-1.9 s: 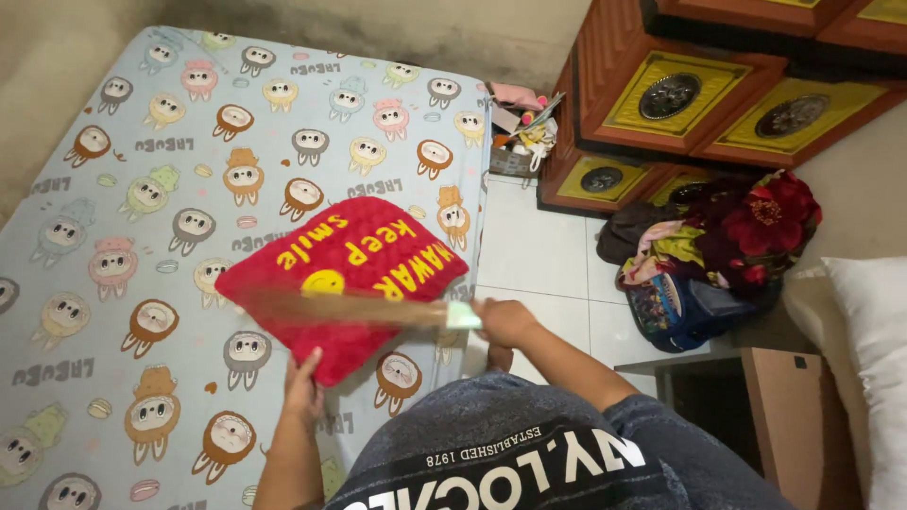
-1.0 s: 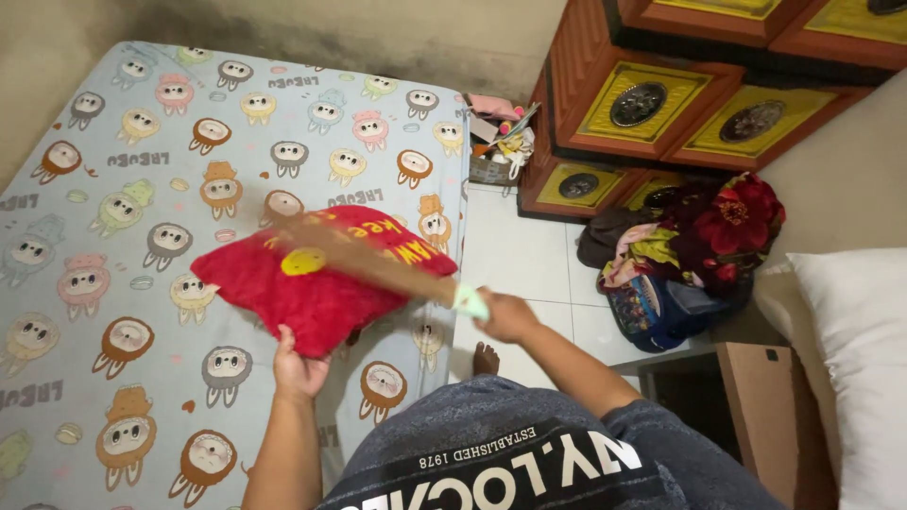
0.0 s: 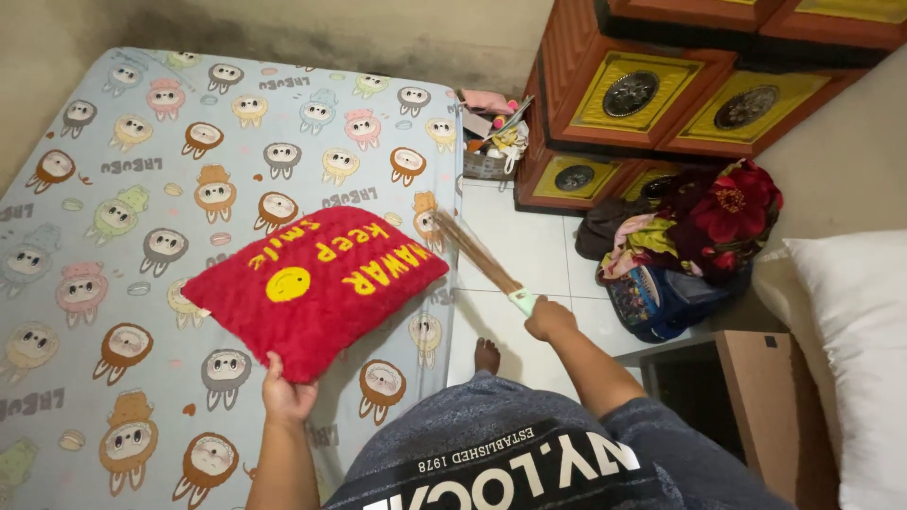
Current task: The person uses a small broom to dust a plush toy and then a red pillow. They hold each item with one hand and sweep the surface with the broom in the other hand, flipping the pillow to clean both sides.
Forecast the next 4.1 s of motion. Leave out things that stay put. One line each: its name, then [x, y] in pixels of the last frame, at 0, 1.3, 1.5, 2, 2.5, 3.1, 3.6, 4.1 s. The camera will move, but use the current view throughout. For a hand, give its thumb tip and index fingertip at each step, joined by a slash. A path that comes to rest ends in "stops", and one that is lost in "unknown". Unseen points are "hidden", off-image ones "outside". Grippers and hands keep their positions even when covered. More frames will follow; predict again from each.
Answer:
red pillow with yellow smiley and lettering: [315, 288] [325, 307] [321, 311] [333, 306] [339, 304] [357, 310] [328, 265] [321, 276]
small stick broom with mint green handle: [488, 265] [417, 242] [404, 278] [414, 289] [440, 298] [496, 251] [351, 253] [466, 213]
left hand: [270, 347]/[286, 329] [299, 333]/[264, 337] [286, 326]/[245, 338] [278, 315]/[248, 323] [267, 299]/[234, 309] [270, 291]/[267, 293] [254, 277]/[242, 263] [244, 323]/[240, 314]
right hand: [533, 323]/[542, 307] [497, 320]/[506, 299] [493, 331]/[501, 311] [498, 352]/[503, 330] [538, 354]/[538, 336] [544, 349]/[550, 331] [473, 327]/[472, 299] [519, 295]/[533, 284]

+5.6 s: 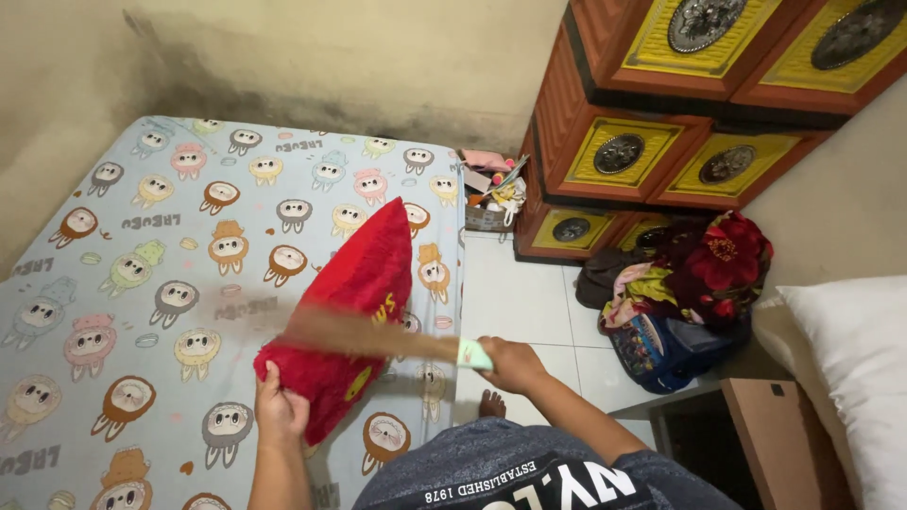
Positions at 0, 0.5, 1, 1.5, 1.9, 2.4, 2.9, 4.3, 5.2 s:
red pillow with yellow smiley and lettering: [344, 319] [343, 325] [354, 329] [377, 328] [348, 358] [351, 360] [341, 354] [324, 350] [319, 331]
small stick broom with mint green handle: [394, 341] [442, 263] [470, 247] [420, 300] [388, 320] [401, 299] [430, 296] [358, 332] [423, 322]
left hand: [272, 360]/[276, 348] [269, 366]/[275, 353] [283, 381]/[279, 366] [302, 349]/[307, 338] [252, 409]/[257, 399] [256, 399]/[258, 393] [237, 377]/[238, 367] [340, 402]/[332, 385] [332, 373]/[326, 357]
right hand: [478, 370]/[479, 353] [495, 343]/[510, 325] [514, 313]/[535, 307] [493, 331]/[497, 318] [471, 347]/[470, 323] [472, 347]/[481, 328] [483, 347]/[499, 335] [471, 375]/[473, 348] [509, 370]/[510, 347]

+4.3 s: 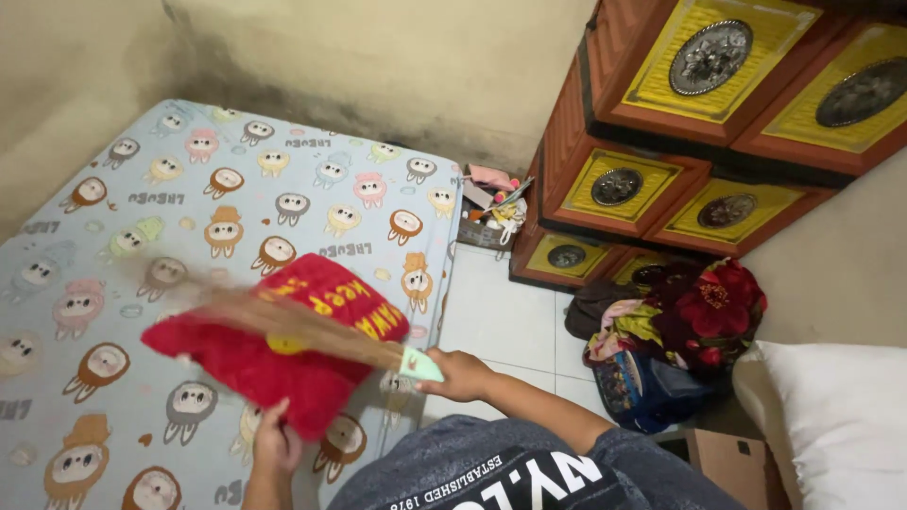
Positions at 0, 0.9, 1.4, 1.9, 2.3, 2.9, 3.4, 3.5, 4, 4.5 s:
red pillow with yellow smiley and lettering: [283, 344] [278, 325] [279, 324] [274, 329] [277, 331] [277, 336] [280, 328] [281, 330] stops
small stick broom with mint green handle: [312, 331] [385, 329] [315, 354] [326, 312] [428, 324] [368, 330] [302, 357] [338, 340] [331, 300] [383, 278]
left hand: [290, 399]/[287, 380] [283, 369]/[282, 351] [280, 374]/[274, 366] [274, 379]/[271, 359] [277, 386]/[271, 366] [279, 393]/[274, 377] [279, 386]/[266, 382] [279, 390]/[265, 391] [283, 384]/[278, 372] [276, 396]/[271, 382]
right hand: [417, 389]/[427, 362] [463, 389]/[469, 366] [429, 395]/[428, 371] [416, 380]/[417, 358] [473, 381]/[486, 367] [446, 393]/[457, 372] [408, 401]/[418, 377] [437, 394]/[444, 370] [407, 366]/[410, 329] [416, 350]/[433, 340]

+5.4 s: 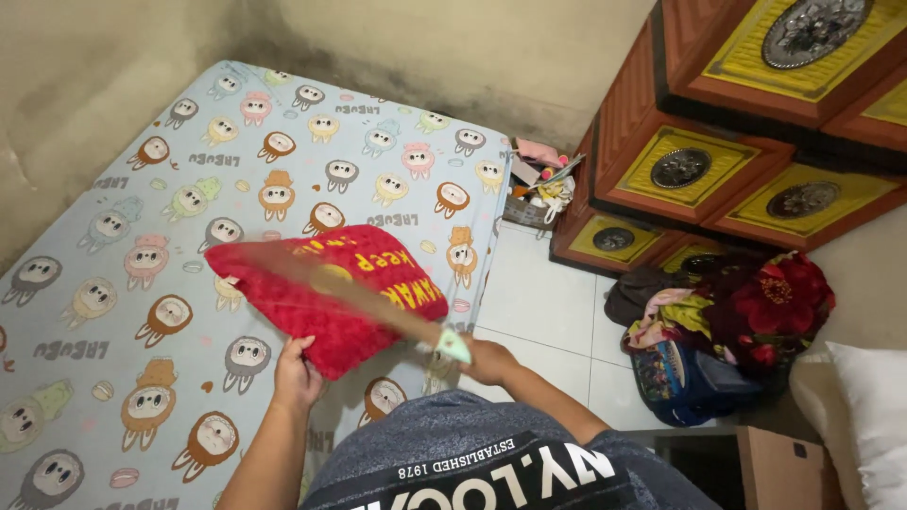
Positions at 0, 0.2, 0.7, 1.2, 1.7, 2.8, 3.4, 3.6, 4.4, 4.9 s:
red pillow with yellow smiley and lettering: [329, 295] [332, 295] [333, 293] [379, 294] [435, 327] [377, 273] [351, 308] [349, 307] [342, 299] [336, 293]
small stick broom with mint green handle: [366, 303] [455, 281] [433, 292] [438, 148] [471, 114] [456, 162] [422, 280] [451, 246] [371, 301] [364, 304]
left hand: [315, 334]/[308, 318] [319, 335]/[313, 316] [326, 329]/[321, 315] [387, 315]/[383, 299] [351, 358]/[322, 308] [320, 278]/[339, 288] [307, 326]/[318, 329] [301, 323]/[318, 331] [335, 343]/[342, 339] [310, 334]/[321, 328]
right hand: [457, 368]/[461, 347] [492, 349]/[508, 331] [490, 365]/[497, 341] [449, 308]/[461, 276] [455, 284]/[462, 259] [485, 292]/[495, 270] [485, 334]/[493, 313] [489, 317]/[504, 299] [456, 355]/[457, 323] [451, 356]/[456, 332]

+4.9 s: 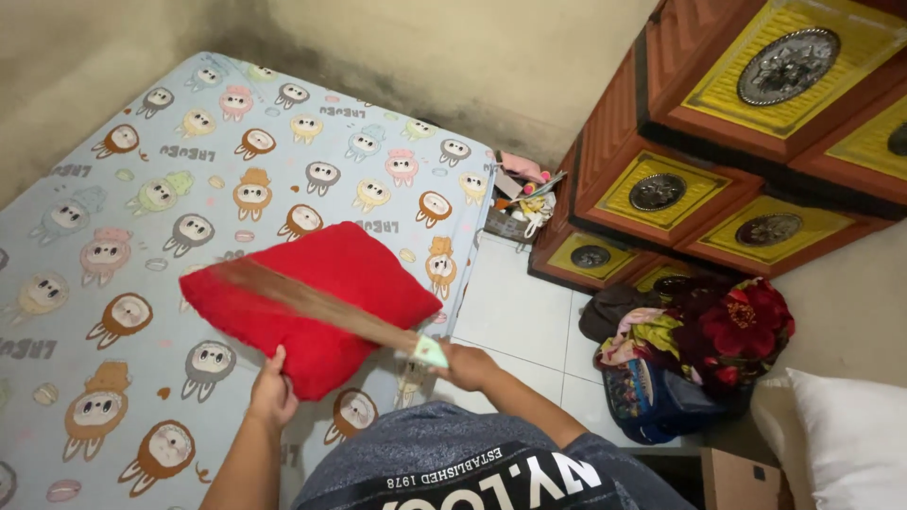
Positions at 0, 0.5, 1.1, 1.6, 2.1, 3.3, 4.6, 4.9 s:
red pillow with yellow smiley and lettering: [312, 302] [317, 290] [319, 299] [318, 306] [324, 302] [342, 310] [345, 300] [355, 268]
small stick broom with mint green handle: [340, 315] [329, 313] [338, 316] [350, 287] [331, 281] [399, 308] [462, 278] [488, 246]
left hand: [282, 343]/[294, 337] [275, 325]/[294, 321] [309, 341]/[307, 336] [306, 355]/[300, 347] [313, 349]/[305, 353] [308, 312]/[263, 321] [278, 260]/[260, 262] [315, 210]/[306, 200]
right hand: [428, 371]/[433, 347] [434, 368]/[438, 337] [438, 365]/[443, 336] [433, 355]/[442, 329] [429, 355]/[438, 330] [486, 363]/[492, 341] [509, 350]/[521, 335] [508, 322]/[522, 318]

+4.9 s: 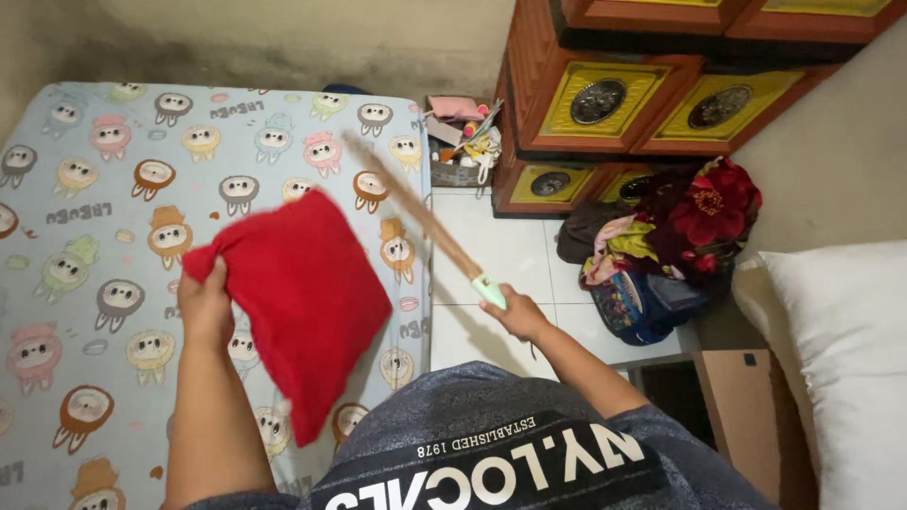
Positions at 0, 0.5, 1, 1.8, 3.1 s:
red pillow with yellow smiley and lettering: [298, 300] [296, 278] [310, 272] [305, 273] [277, 283]
small stick broom with mint green handle: [432, 229] [315, 306] [337, 266] [406, 243] [443, 257]
left hand: [226, 257]/[214, 247] [221, 319]/[207, 315] [242, 296]/[225, 293] [238, 313]/[223, 305] [231, 349]/[226, 328]
right hand: [475, 306]/[490, 293] [422, 346]/[422, 308] [434, 326]/[440, 290] [464, 302]/[479, 284] [482, 309]/[499, 301]

